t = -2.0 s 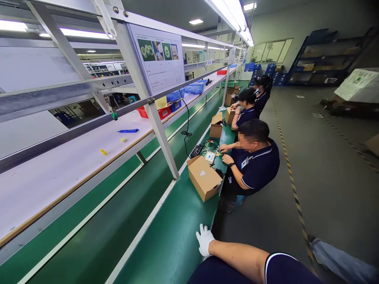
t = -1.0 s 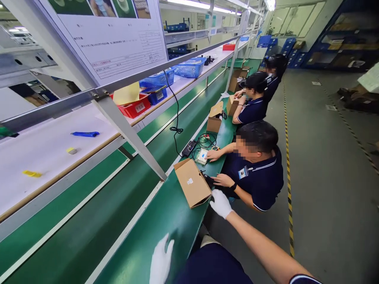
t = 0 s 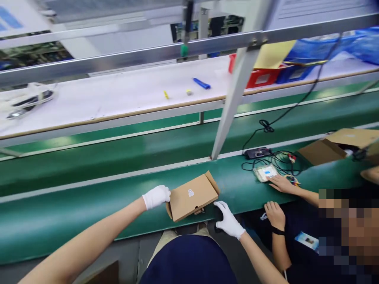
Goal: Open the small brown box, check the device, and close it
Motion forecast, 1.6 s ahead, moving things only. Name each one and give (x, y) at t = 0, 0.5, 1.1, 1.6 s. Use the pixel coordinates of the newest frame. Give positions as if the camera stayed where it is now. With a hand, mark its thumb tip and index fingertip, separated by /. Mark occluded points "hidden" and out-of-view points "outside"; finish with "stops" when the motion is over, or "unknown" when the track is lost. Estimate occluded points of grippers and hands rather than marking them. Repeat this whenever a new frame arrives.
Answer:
small brown cardboard box: (192, 196) (137, 205) (140, 198) (123, 201)
black power adapter with cable: (195, 223) (154, 239) (108, 230) (121, 214)
left hand: (167, 197)/(164, 202) (122, 218)/(130, 203) (126, 172)/(126, 162) (103, 208)/(104, 197)
right hand: (221, 225)/(214, 204) (165, 244)/(166, 226) (137, 236)/(140, 217) (141, 211)/(142, 215)

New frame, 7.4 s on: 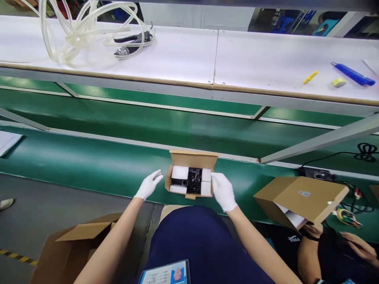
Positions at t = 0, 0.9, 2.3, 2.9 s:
left hand: (162, 174)/(161, 169) (171, 189)/(172, 182) (187, 196)/(188, 184) (188, 199)/(193, 177)

